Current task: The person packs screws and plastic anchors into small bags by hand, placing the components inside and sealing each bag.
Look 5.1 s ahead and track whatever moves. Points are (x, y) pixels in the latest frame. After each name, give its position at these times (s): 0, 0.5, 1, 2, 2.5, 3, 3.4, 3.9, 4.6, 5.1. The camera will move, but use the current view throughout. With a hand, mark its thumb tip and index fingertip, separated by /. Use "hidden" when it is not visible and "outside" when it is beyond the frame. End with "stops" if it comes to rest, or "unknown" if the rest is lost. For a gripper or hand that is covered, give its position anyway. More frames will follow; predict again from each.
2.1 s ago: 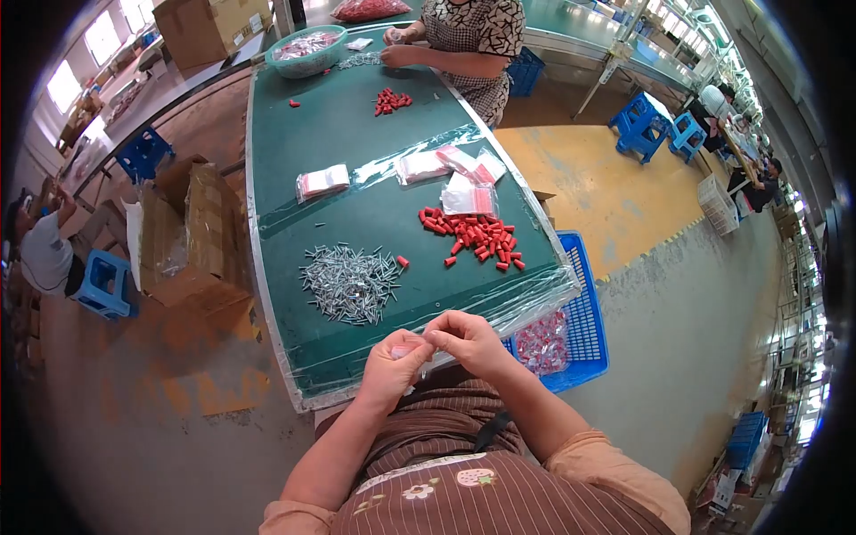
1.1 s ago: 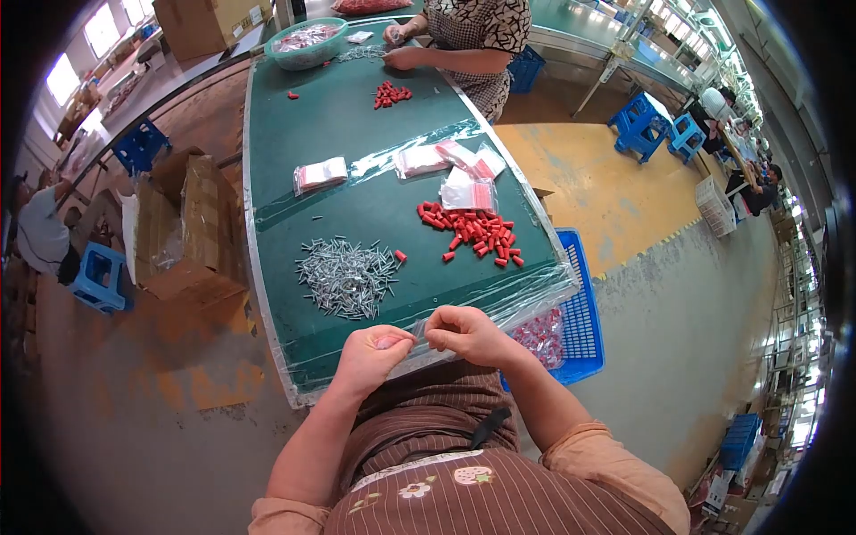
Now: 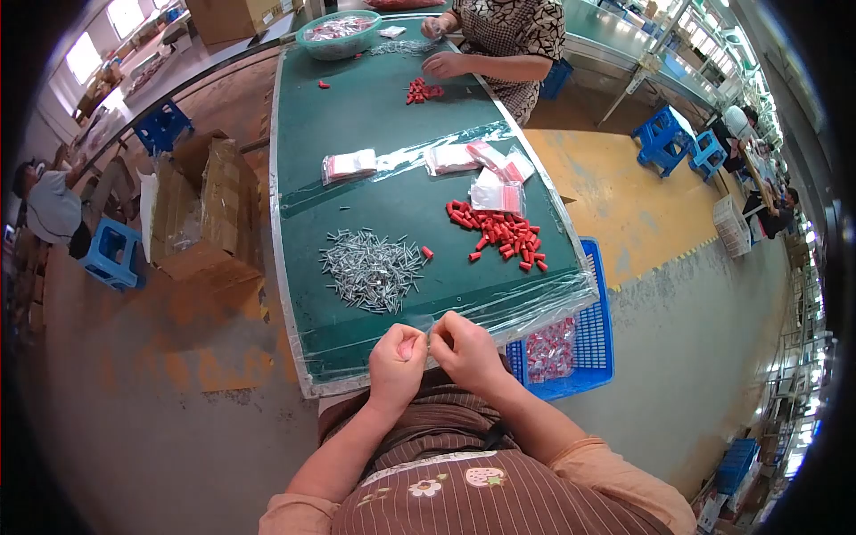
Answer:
small stack of clear zip bags: (405, 349) (371, 343) (355, 340) (374, 320) (381, 316) (378, 313) (362, 308) (367, 315) (393, 307) (395, 307)
small clear zip bag: (429, 329) (397, 320) (389, 324) (404, 314) (403, 318) (408, 314) (405, 308) (398, 315) (424, 308) (419, 308)
red plastic anchor: (427, 251) (427, 251) (427, 251) (427, 251) (427, 251) (427, 251) hidden hidden (441, 289) (421, 306)
few silver screws: hidden hidden (405, 256) (419, 273) (398, 311) hidden hidden hidden hidden hidden
left hand: (422, 337)/(419, 340) (389, 332)/(387, 332) (367, 333)/(365, 329) (387, 318)/(383, 319) (397, 314)/(392, 315) (395, 314)/(392, 317) (385, 312)/(382, 314) (383, 316)/(382, 319) (405, 308)/(400, 309) (408, 306)/(404, 310)
right hand: (433, 336)/(441, 335) (417, 309)/(420, 299) (416, 267)/(413, 263) (422, 269)/(420, 273) (405, 318)/(408, 311) (420, 312)/(417, 307) (423, 261)/(424, 255) (473, 246)/(469, 243) (443, 297)/(437, 287) (430, 303)/(426, 298)

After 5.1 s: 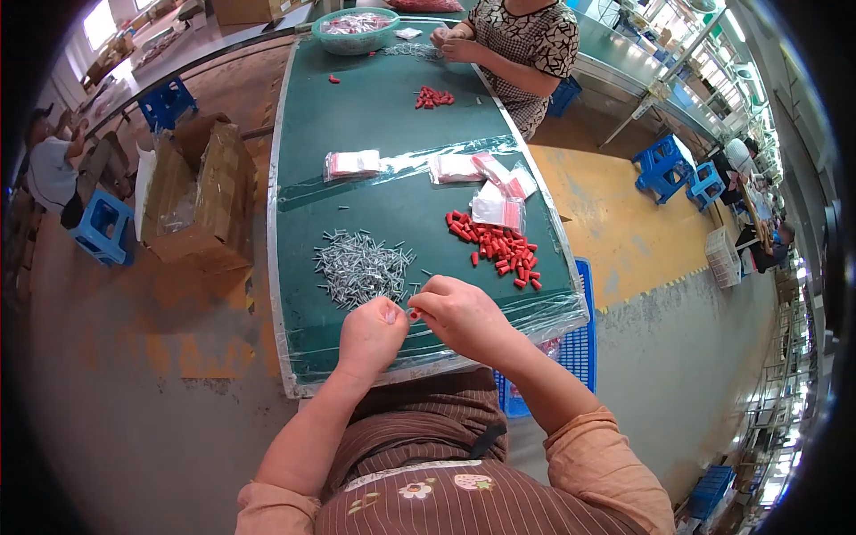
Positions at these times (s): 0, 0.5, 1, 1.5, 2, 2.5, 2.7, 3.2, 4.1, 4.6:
small stack of clear zip bags: (388, 314) (393, 312) (394, 322) (390, 320) (395, 325) (419, 345) (416, 343) (416, 344) (396, 326) (395, 323)
small clear zip bag: (413, 318) (411, 317) (422, 320) (431, 319) (435, 324) (559, 340) (601, 333) hidden hidden hidden
left hand: (402, 315)/(396, 318) (405, 313)/(398, 317) (418, 319)/(418, 318) (421, 316)/(419, 315) (429, 321)/(427, 320) (429, 334)/(440, 304) (430, 333)/(435, 304) (439, 329)/(438, 330) (426, 327)/(429, 328) (418, 328)/(418, 330)
right hand: (426, 314)/(421, 309) (434, 320)/(430, 317) (430, 326)/(436, 318) (445, 317)/(446, 305) (447, 322)/(446, 306) (571, 335)/(576, 323) (623, 326)/(628, 312) (459, 334)/(458, 319) (446, 326)/(451, 320) (442, 310)/(444, 302)

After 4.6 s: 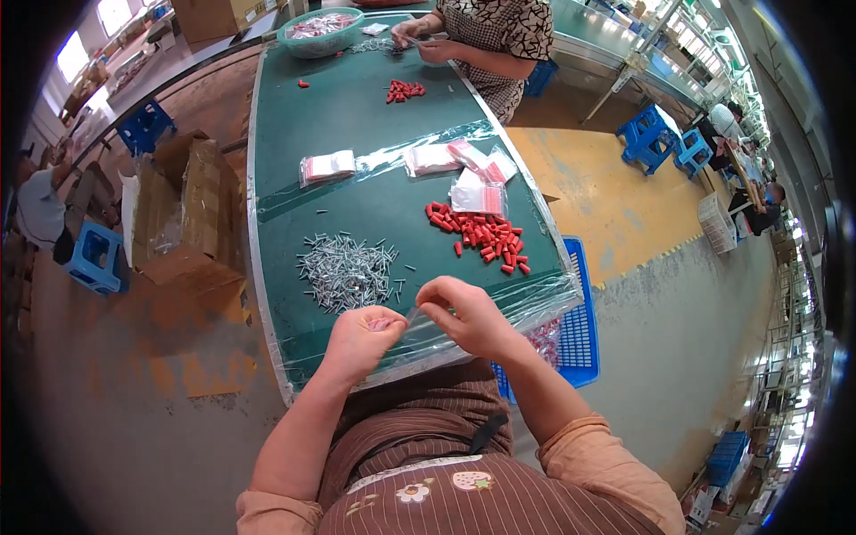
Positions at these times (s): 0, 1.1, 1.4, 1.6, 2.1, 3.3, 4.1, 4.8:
small stack of clear zip bags: (380, 322) (388, 347) (361, 346) (360, 346) (348, 345) (332, 337) (328, 338) (365, 319)
small clear zip bag: (413, 317) (412, 324) (394, 325) (392, 333) (383, 333) (357, 325) (351, 327) (378, 317)
few silver screws: hidden hidden hidden (396, 276) (399, 283) (395, 291) (384, 286) (374, 315)
left hand: (403, 326)/(404, 327) (401, 337)/(398, 342) (378, 336)/(378, 340) (370, 340)/(365, 337) (358, 336)/(355, 337) (349, 330)/(346, 334) (343, 333)/(338, 337) (375, 317)/(372, 315)
right hand: (425, 306)/(426, 297) (406, 343)/(417, 341) (399, 319)/(410, 306) (395, 295)/(406, 283) (411, 282)/(410, 278) (406, 297)/(404, 294) (395, 292)/(395, 289) (381, 320)/(384, 311)

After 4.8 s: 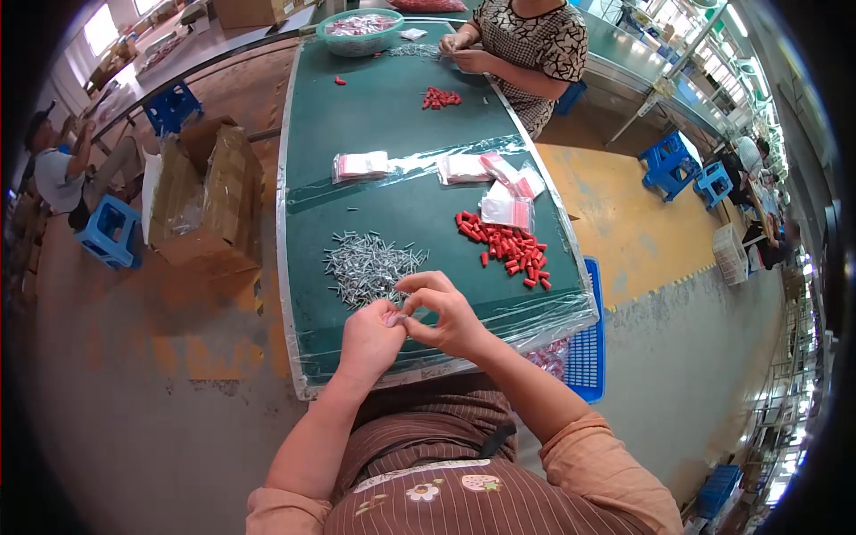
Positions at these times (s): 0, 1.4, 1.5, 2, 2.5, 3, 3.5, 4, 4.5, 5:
small stack of clear zip bags: (391, 320) (374, 319) (378, 320) (414, 321) (404, 317) (415, 315) (424, 321) (417, 322) (409, 317) (428, 324)
small clear zip bag: (404, 318) (401, 323) (405, 322) (436, 325) (434, 322) (440, 317) (443, 325) (449, 326) (454, 327) (467, 332)
red plastic anchor: (484, 259) hidden hidden hidden (430, 321) (436, 315) hidden hidden hidden hidden
red plastic anchor: hidden hidden hidden (558, 283) (543, 281) (506, 307) (480, 320) (452, 333) hidden hidden
left hand: (401, 318)/(397, 316) (389, 320)/(386, 324) (392, 320)/(388, 319) (423, 319)/(420, 320) (416, 318)/(413, 322) (422, 315)/(418, 315) (432, 320)/(426, 319) (440, 324)/(439, 322) (437, 316)/(434, 316) (456, 329)/(458, 324)
right hand: (408, 322)/(412, 313) (483, 260)/(485, 259) (479, 265)/(479, 262) (445, 328)/(445, 319) (547, 283)/(549, 281) (510, 310)/(511, 300) (455, 333)/(451, 324) (465, 327)/(467, 319) (473, 325)/(475, 308) (473, 336)/(479, 314)

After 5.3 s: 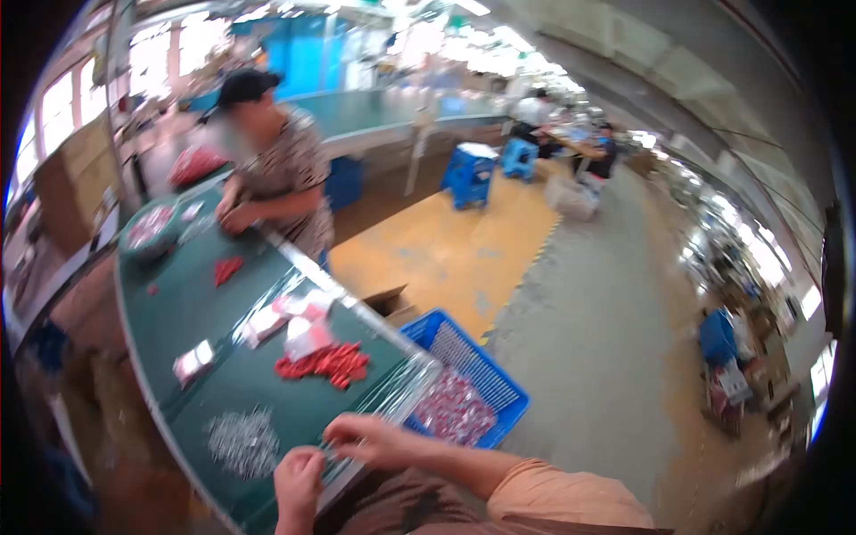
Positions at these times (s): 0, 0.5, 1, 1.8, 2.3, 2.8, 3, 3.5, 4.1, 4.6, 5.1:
small stack of clear zip bags: (300, 463) (299, 485) (289, 481) (291, 490) (290, 482) (294, 485) (298, 487) (293, 493) (238, 510) (244, 516) (244, 517)
small clear zip bag: (329, 453) (403, 403) hidden hidden hidden hidden hidden hidden hidden hidden hidden
small clear zip bag: hidden hidden (303, 468) (301, 458) (306, 470) (299, 464) (306, 472) (300, 471) (242, 490) stops
few silver screws: hidden hidden hidden hidden hidden hidden hidden hidden (278, 474) (201, 402) (203, 425)
left hand: (318, 455)/(319, 456) (295, 462)/(300, 453) (294, 462)/(301, 470) (295, 470)/(300, 475) (303, 477)/(304, 475) (304, 477)/(301, 479) (307, 480)/(304, 482) (298, 482)/(298, 485) (240, 498)/(241, 500) (245, 505)/(242, 505) (245, 505)/(240, 505)
right hand: (340, 451)/(332, 437) (404, 399)/(396, 389) (309, 476)/(298, 460) (309, 455)/(308, 452) (309, 468)/(310, 465) (304, 473)/(308, 469) (310, 472)/(316, 469) (309, 488)/(313, 482) (292, 480)/(289, 477) (205, 400)/(203, 396) (200, 417)/(202, 416)

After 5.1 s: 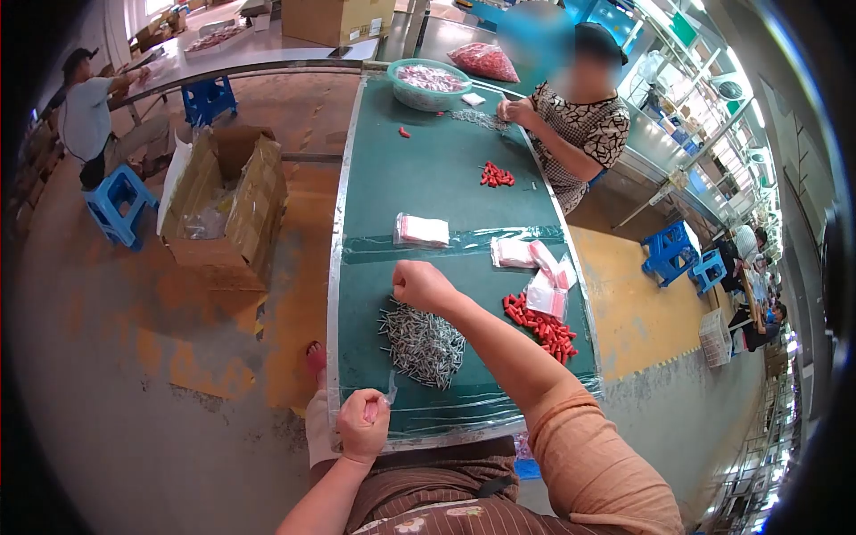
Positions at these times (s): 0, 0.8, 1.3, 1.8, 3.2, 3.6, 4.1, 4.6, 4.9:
small stack of clear zip bags: (370, 411) (369, 394) (440, 391) (467, 398) (448, 391) (450, 395) (472, 399) stops
small clear zip bag: (391, 389) (395, 380) (461, 395) (497, 404) (474, 399) (474, 402) (494, 405) stops
red plastic anchor: hidden hidden hidden hidden (528, 354) (525, 368) (534, 371) (545, 376) (545, 376)
red plastic anchors: hidden hidden hidden hidden hidden (536, 365) (521, 381) (500, 402) (501, 404)
few silver screws: (395, 294) (407, 306) (466, 394) (498, 403) hidden hidden hidden hidden hidden
left hand: (382, 400)/(379, 399) (379, 390)/(374, 392) (455, 393)/(447, 394) (480, 402)/(471, 404) (458, 393)/(450, 396) (462, 397)/(454, 397) (483, 399)/(474, 400) stops
right hand: (401, 286)/(399, 285) (413, 314)/(410, 305) (469, 403)/(469, 394) (511, 410)/(507, 401) (543, 360)/(542, 356) (544, 368)/(539, 362) (515, 403)/(516, 393) (505, 407)/(506, 398) (507, 409)/(508, 402)

